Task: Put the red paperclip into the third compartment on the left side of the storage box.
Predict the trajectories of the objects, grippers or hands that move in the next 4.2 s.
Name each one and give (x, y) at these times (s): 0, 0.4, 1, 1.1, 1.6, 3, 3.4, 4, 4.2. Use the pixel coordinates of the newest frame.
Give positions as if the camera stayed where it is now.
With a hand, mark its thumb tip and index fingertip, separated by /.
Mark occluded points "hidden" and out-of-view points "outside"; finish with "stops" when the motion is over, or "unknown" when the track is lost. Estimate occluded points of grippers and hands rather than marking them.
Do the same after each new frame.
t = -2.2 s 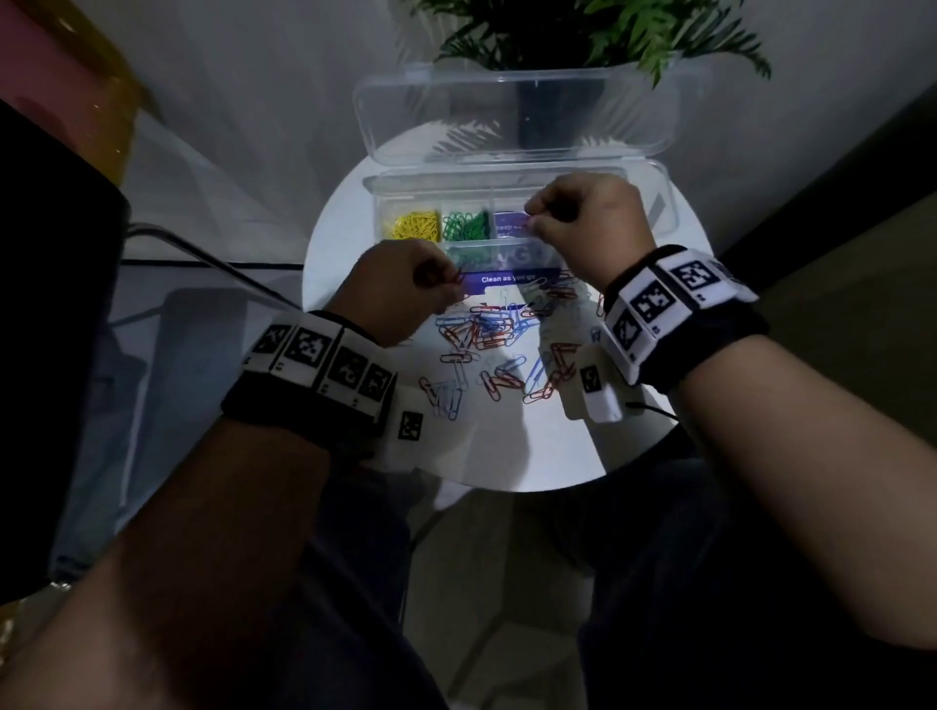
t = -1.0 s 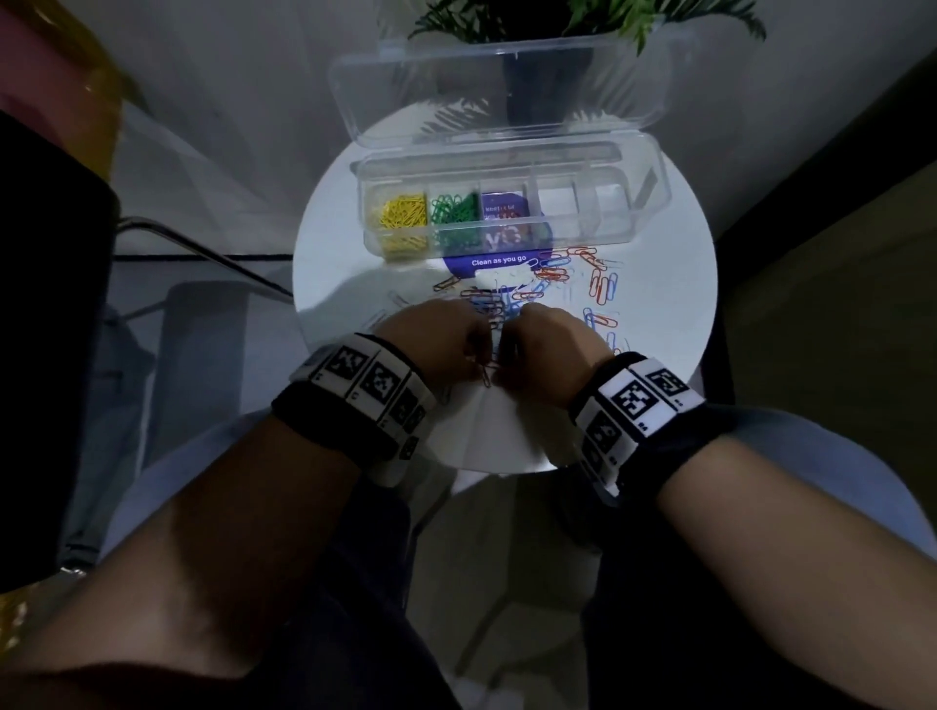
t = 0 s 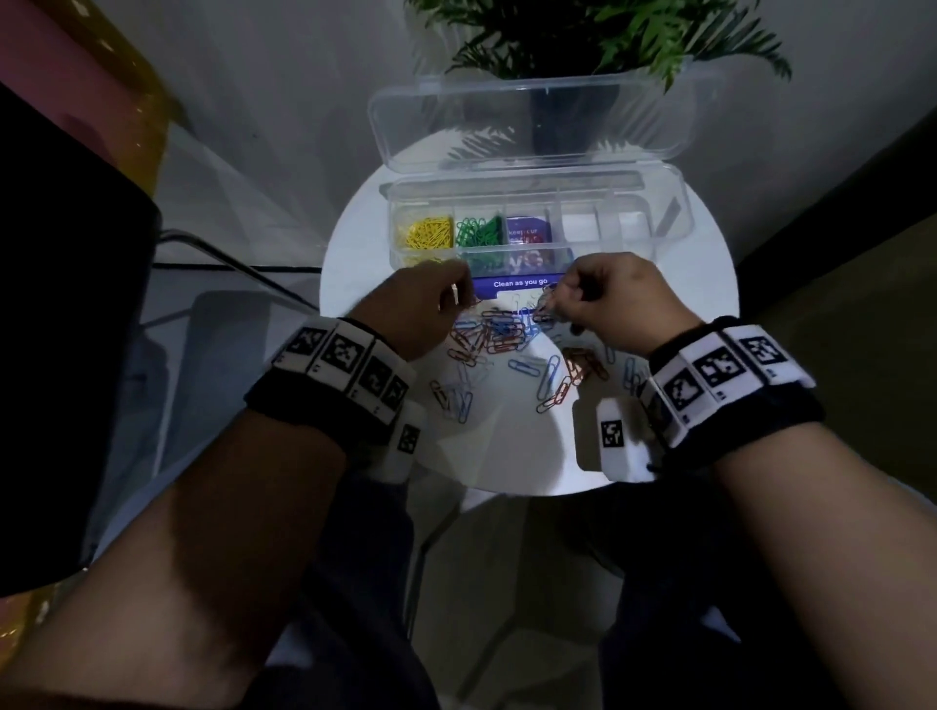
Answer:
red paperclip: (550, 297) (557, 279) (564, 203) (553, 202) hidden hidden hidden hidden hidden
left hand: (460, 300)/(469, 303) (512, 338)/(509, 332) (513, 301)/(506, 306) (512, 273)/(506, 281) (518, 208)/(524, 197) (528, 317)/(536, 315) (511, 315)/(519, 311) (522, 317)/(516, 313) (517, 319)/(512, 319)
right hand: (554, 305)/(558, 310) (554, 292)/(558, 276) (574, 203)/(566, 202) (562, 198)/(555, 193) (604, 237)/(583, 230) (594, 308)/(583, 311) (599, 296)/(584, 292) (579, 334)/(573, 327) (588, 337)/(572, 332)

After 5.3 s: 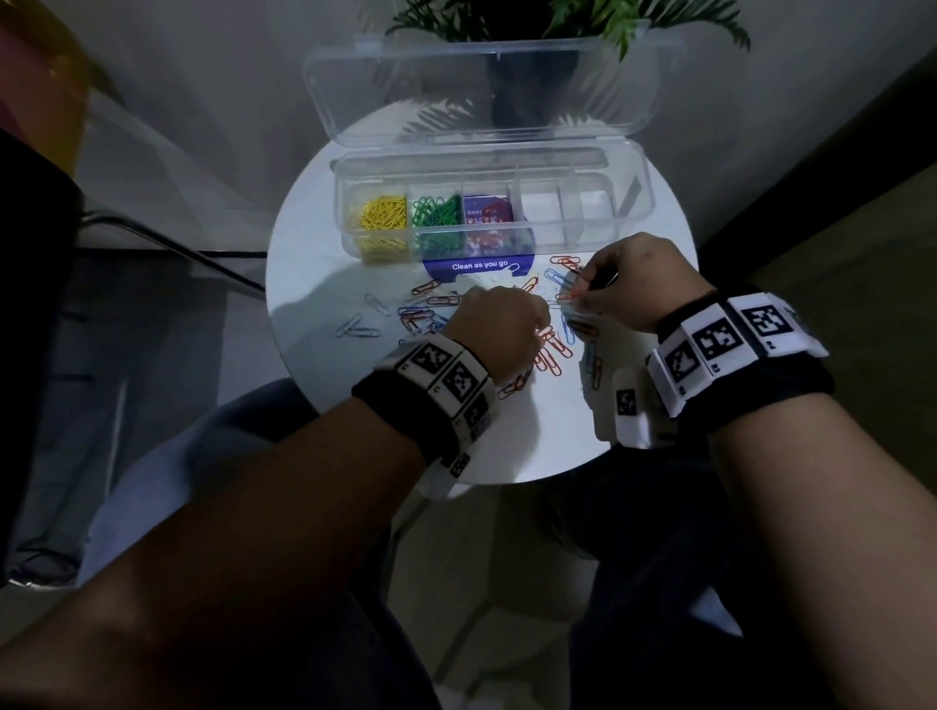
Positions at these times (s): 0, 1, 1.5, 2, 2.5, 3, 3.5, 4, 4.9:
red paperclip: hidden hidden (552, 362) (541, 354) (540, 358) (537, 358) (530, 361) (499, 190) hidden
red paperclip: hidden hidden hidden hidden (512, 374) (512, 369) (518, 355) hidden hidden
left hand: (541, 321)/(549, 313) (470, 257)/(472, 250) (488, 200)/(494, 190) (524, 319)/(539, 329) (493, 333)/(502, 346) (519, 381)/(506, 366) (505, 352)/(502, 358) (466, 300)/(457, 301) (483, 195)/(499, 178)
right hand: (579, 299)/(575, 298) (508, 200)/(503, 183) (564, 330)/(564, 332) (547, 359)/(548, 354) (552, 364)/(548, 360) (551, 364)/(546, 358) (535, 356)/(549, 354) (509, 200)/(505, 190) (629, 272)/(621, 276)

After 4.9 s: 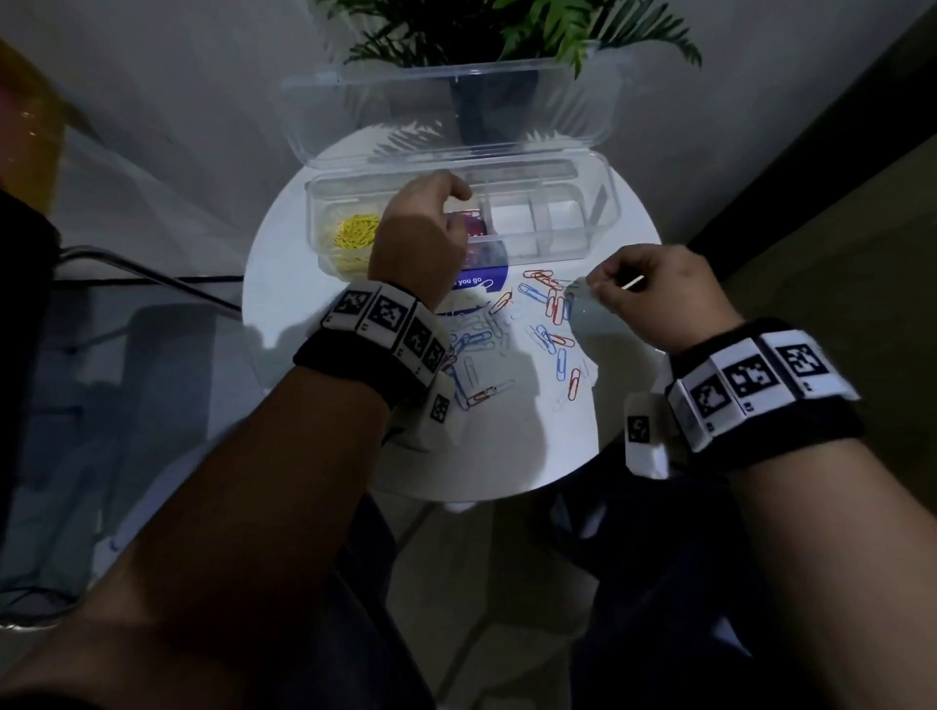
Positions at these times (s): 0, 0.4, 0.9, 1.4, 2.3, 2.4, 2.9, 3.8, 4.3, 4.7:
red paperclip: (482, 395) (482, 395) (484, 393) (480, 391) (474, 387) (458, 407) hidden hidden hidden hidden
left hand: (449, 215)/(465, 198) (488, 290)/(500, 286) (490, 398)/(474, 386) (482, 386)/(477, 367) (468, 367)/(467, 359) (464, 368)/(459, 360) (387, 332)/(404, 333) (419, 262)/(426, 241) (445, 203)/(455, 170) (395, 232)/(410, 226)
right hand: (598, 283)/(590, 287) (554, 304)/(568, 316) (557, 297)/(542, 293) (574, 297)/(570, 292) (530, 316)/(527, 310) (532, 316)/(528, 310) (539, 315)/(528, 306) (548, 313)/(533, 307) (550, 295)/(545, 291) (482, 196)/(477, 191)

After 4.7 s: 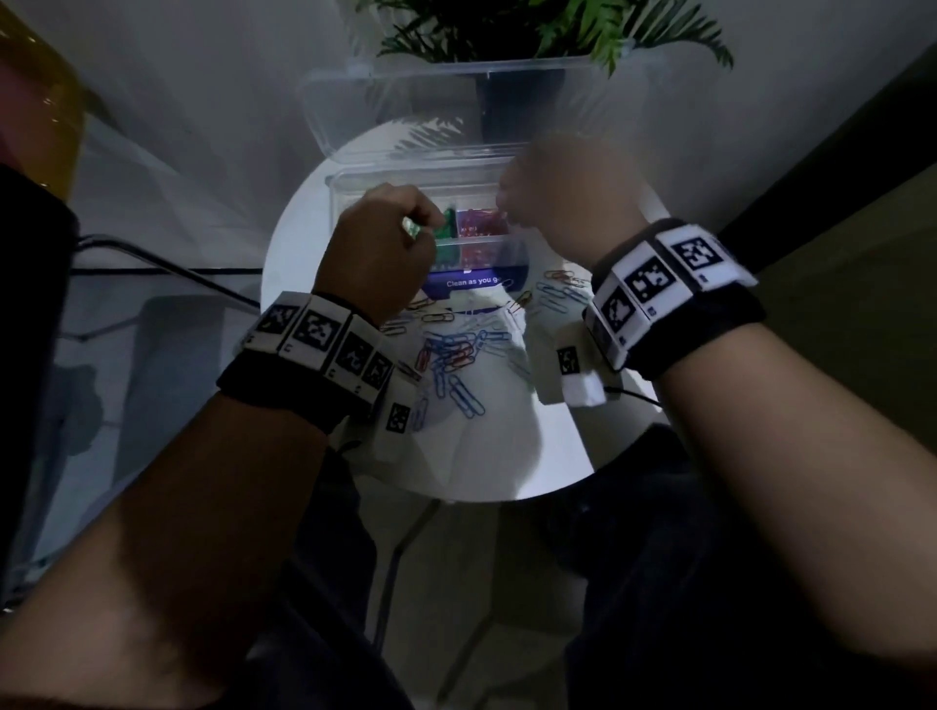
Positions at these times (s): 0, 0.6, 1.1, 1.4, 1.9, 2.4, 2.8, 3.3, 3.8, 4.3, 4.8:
red paperclip: hidden hidden hidden (477, 353) (473, 356) (482, 343) (531, 292) (505, 208) hidden hidden hidden
red paperclip: (436, 318) (436, 318) (436, 318) (436, 318) (436, 327) (436, 280) (484, 201) hidden hidden hidden hidden
red paperclip: hidden hidden hidden hidden hidden (407, 371) (407, 371) (407, 371) (407, 371) (403, 361) (402, 319)
left hand: (423, 228)/(438, 223) (419, 298)/(419, 285) (426, 298)/(422, 300) (422, 303)/(436, 294) (433, 320)/(434, 318) (436, 284)/(433, 277) (479, 194)/(480, 181) (438, 219)/(447, 206) (405, 318)/(411, 307) (396, 360)/(396, 353) (390, 326)/(403, 322)
right hand: (512, 195)/(508, 190) (493, 330)/(486, 332) (472, 351)/(466, 350) (498, 350)/(491, 346) (483, 349)/(485, 346) (501, 339)/(505, 346) (546, 303)/(553, 309) (529, 210)/(529, 224) (494, 273)/(494, 282) (490, 353)/(482, 353) (519, 306)/(511, 304)

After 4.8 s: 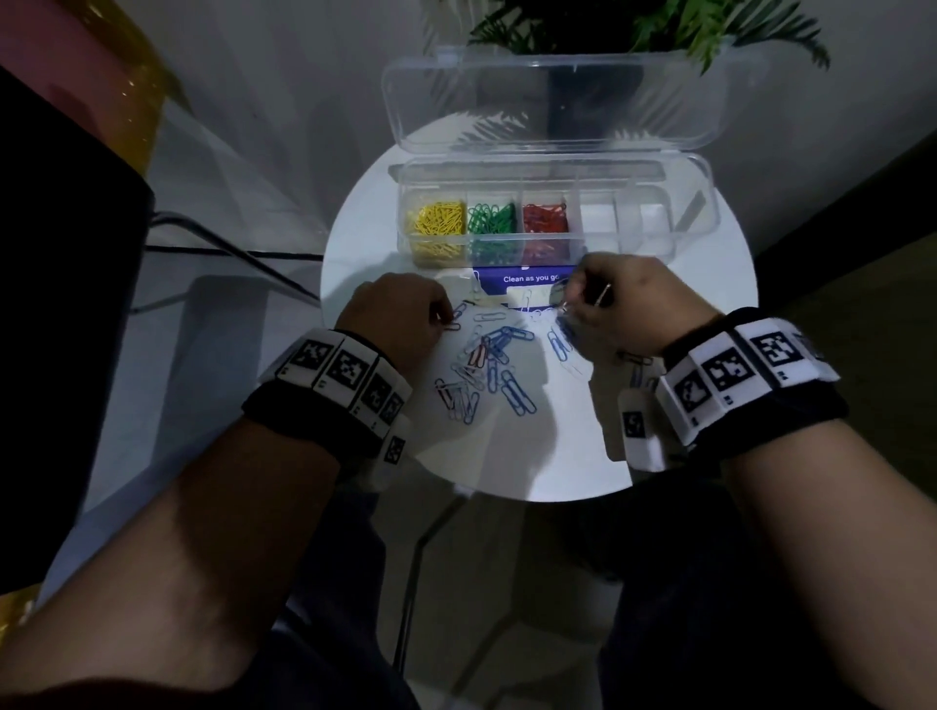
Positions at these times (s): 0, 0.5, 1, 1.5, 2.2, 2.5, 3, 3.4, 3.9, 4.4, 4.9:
red paperclip: (457, 312) (472, 326) (466, 314) (506, 267) hidden hidden hidden hidden hidden hidden hidden
red paperclip: (632, 357) (632, 357) (627, 362) (622, 358) (625, 322) (595, 235) hidden hidden hidden hidden hidden
left hand: (444, 318)/(455, 315) (467, 318)/(466, 318) (467, 316)/(451, 309) (504, 273)/(502, 267) (549, 194)/(543, 189) (504, 202)/(508, 197) (459, 292)/(462, 288) (467, 343)/(469, 339) (487, 348)/(465, 335) (486, 346)/(466, 332) (482, 339)/(471, 333)
right hand: (576, 305)/(569, 303) (641, 314)/(632, 310) (637, 353)/(635, 348) (628, 366)/(642, 361) (640, 321)/(623, 321) (613, 234)/(595, 235) (562, 193)/(557, 181) (600, 289)/(579, 286) (595, 295)/(592, 301) (651, 275)/(651, 265) (646, 284)/(632, 282)

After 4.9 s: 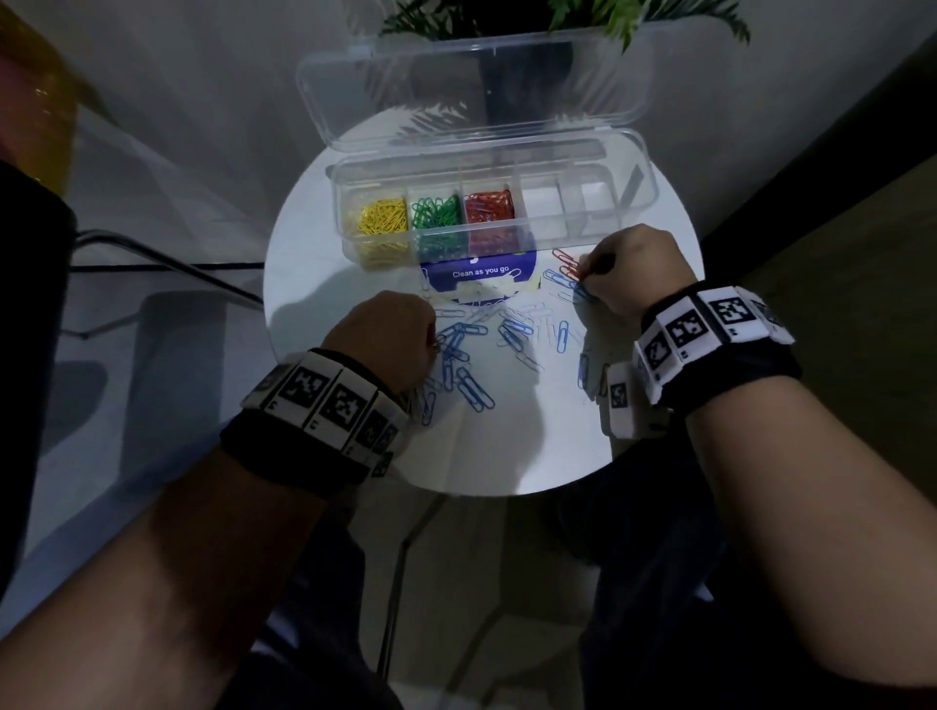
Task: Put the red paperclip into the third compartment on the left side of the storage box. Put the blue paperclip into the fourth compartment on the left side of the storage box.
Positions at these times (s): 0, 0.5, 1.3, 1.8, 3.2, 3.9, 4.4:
red paperclip: (434, 349) (435, 350) (477, 214) hidden hidden hidden hidden
red paperclip: (568, 263) (557, 266) (555, 285) (552, 252) hidden hidden hidden
red paperclip: (401, 397) (401, 397) (401, 397) (401, 397) (401, 397) (405, 398) (466, 304)
left hand: (436, 337)/(425, 332) (427, 342)/(419, 334) (468, 216)/(473, 211) (448, 194)/(463, 190) (352, 359)/(348, 353) (401, 400)/(396, 389) (458, 309)/(449, 305)
right hand: (596, 269)/(583, 268) (570, 268)/(571, 268) (563, 298)/(562, 294) (554, 266)/(557, 258) (425, 393)/(408, 376) (521, 300)/(514, 292) (482, 310)/(476, 295)

